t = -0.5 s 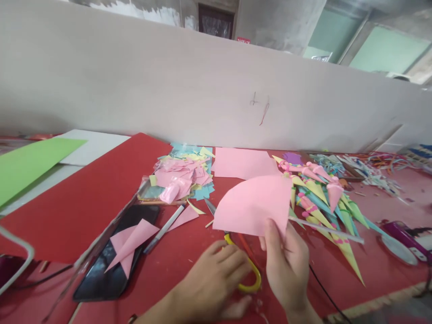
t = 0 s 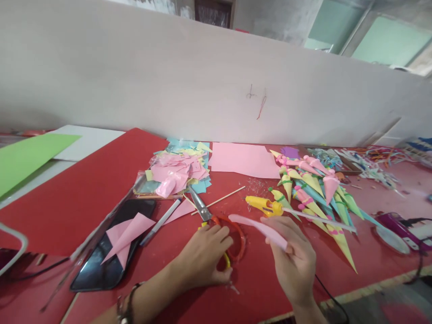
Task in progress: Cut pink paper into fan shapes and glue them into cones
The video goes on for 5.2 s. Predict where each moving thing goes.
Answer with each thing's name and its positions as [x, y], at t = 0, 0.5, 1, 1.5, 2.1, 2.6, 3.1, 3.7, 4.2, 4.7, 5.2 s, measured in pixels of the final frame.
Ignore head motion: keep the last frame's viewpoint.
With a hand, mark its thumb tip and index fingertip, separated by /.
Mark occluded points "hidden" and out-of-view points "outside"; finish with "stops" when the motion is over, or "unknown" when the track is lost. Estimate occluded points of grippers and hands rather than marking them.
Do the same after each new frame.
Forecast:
pink fan-shaped paper: [260, 229] [224, 252] [228, 239] [229, 231] [230, 234] [230, 233] stops
scissors with yellow and red handles: [215, 229] [179, 221] stops
left hand: [229, 270]/[227, 254] [207, 268]/[204, 247] [219, 258]/[229, 245] [221, 245]/[224, 252] [220, 246]/[219, 254] [219, 242]/[221, 245] [220, 244]/[221, 244] [220, 241]/[218, 235] [220, 238]/[216, 237] [219, 238]/[216, 238] [221, 247]/[222, 238]
right hand: [271, 233]/[260, 228] [249, 251]/[230, 243] [245, 256]/[238, 253] [247, 246]/[242, 249] [251, 249]/[247, 252] [250, 244]/[249, 248] [251, 247]/[243, 243] [243, 242]/[243, 248] [245, 243]/[246, 245] [258, 244]/[247, 242] [243, 244]/[241, 248]

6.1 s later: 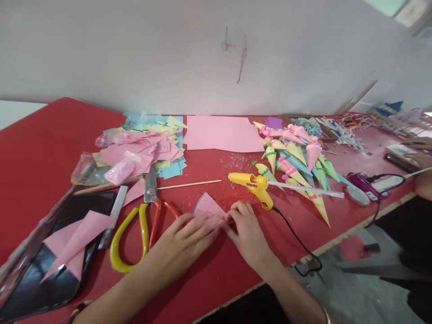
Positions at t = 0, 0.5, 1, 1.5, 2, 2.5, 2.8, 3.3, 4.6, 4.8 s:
left hand: [198, 238]/[222, 233] [188, 246]/[207, 237] [186, 249]/[207, 239] [200, 226]/[201, 200] [197, 233]/[200, 235] [198, 224]/[192, 231] [196, 224]/[188, 233] [197, 220]/[188, 231] [205, 239]/[220, 227] [196, 239]/[211, 231]
right hand: [226, 222]/[226, 226] [230, 220]/[230, 224] [237, 222]/[229, 220] [228, 227]/[223, 229] [232, 229]/[225, 231] [229, 224]/[226, 227] [229, 224]/[227, 228] stops

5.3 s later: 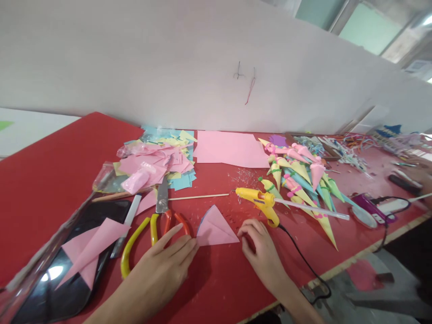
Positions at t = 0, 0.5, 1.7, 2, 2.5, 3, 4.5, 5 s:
pink fan-shaped paper: [215, 228] [225, 228] [231, 245] [227, 242] [230, 240] [227, 233] [221, 237] [223, 237]
left hand: [184, 256]/[198, 252] [202, 257]/[208, 246] [221, 258]/[227, 241] [219, 257]/[227, 240] [215, 250]/[225, 237] [212, 242]/[220, 237] [203, 250]/[203, 257] [205, 248]/[199, 259]
right hand: [247, 239]/[239, 240] [231, 258]/[224, 237] [228, 270]/[221, 244] [235, 252]/[225, 244] [233, 261]/[227, 244] [236, 249]/[223, 235] [221, 246]/[227, 248] [222, 244]/[229, 245]

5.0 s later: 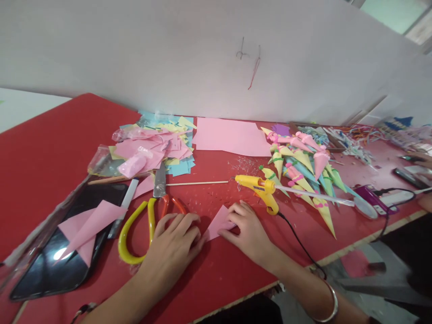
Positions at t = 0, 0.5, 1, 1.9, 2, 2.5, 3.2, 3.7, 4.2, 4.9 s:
left hand: [201, 232]/[196, 243] [195, 234]/[220, 231] [200, 239]/[220, 236] [186, 256]/[207, 246] [187, 254]/[207, 246] [191, 272]/[209, 245] [186, 277]/[206, 243] [184, 268]/[204, 249] [201, 241]/[211, 224] [203, 252]/[218, 228]
right hand: [219, 230]/[226, 231] [219, 228]/[226, 229] [226, 228]/[230, 225] [230, 218]/[232, 222] [232, 218]/[230, 219] [215, 289]/[205, 244] [241, 246]/[236, 219] [218, 275]/[207, 241] [215, 270]/[207, 242] [228, 234]/[223, 238]

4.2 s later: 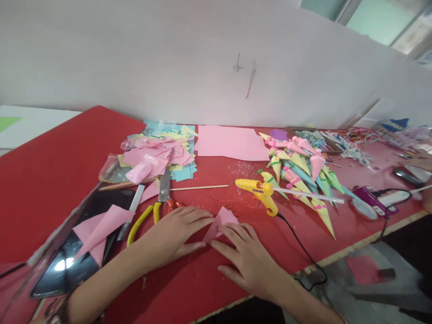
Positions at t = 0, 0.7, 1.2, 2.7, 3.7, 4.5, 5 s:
pink fan-shaped paper: [221, 223] [219, 229] [221, 223] [226, 215] stops
yellow hot glue gun: [261, 192] [261, 192] [261, 192] [263, 212] [264, 213] [264, 213] [263, 210]
left hand: [204, 243]/[213, 227] [206, 254]/[220, 231] [209, 270]/[220, 222] [217, 247]/[228, 217] stops
right hand: [218, 271]/[210, 244] [230, 235]/[225, 240] [272, 222]/[263, 222] [266, 221]/[270, 204] [274, 221]/[272, 204] [276, 221]/[271, 208] [276, 217]/[271, 204]

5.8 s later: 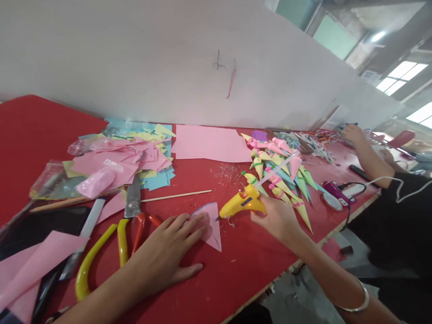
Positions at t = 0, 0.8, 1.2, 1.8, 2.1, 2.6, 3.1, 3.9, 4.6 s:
yellow hot glue gun: [244, 202] [244, 196] [247, 211] [260, 193] [255, 191] [254, 190] [257, 192] [241, 193] [243, 199]
left hand: [199, 263]/[210, 229] [198, 259]/[209, 235] [196, 258]/[207, 234] [200, 253]/[206, 228] [195, 233]/[193, 212] [194, 229]/[192, 214] [192, 226]/[190, 215] [193, 224]/[194, 217] [191, 224]/[194, 216]
right hand: [256, 210]/[255, 199] [255, 205]/[254, 195] [259, 220]/[257, 208] [262, 205]/[266, 198] [261, 203]/[258, 194] [263, 203]/[259, 193] [253, 208]/[262, 198] [249, 204]/[248, 197] [253, 209]/[252, 205]

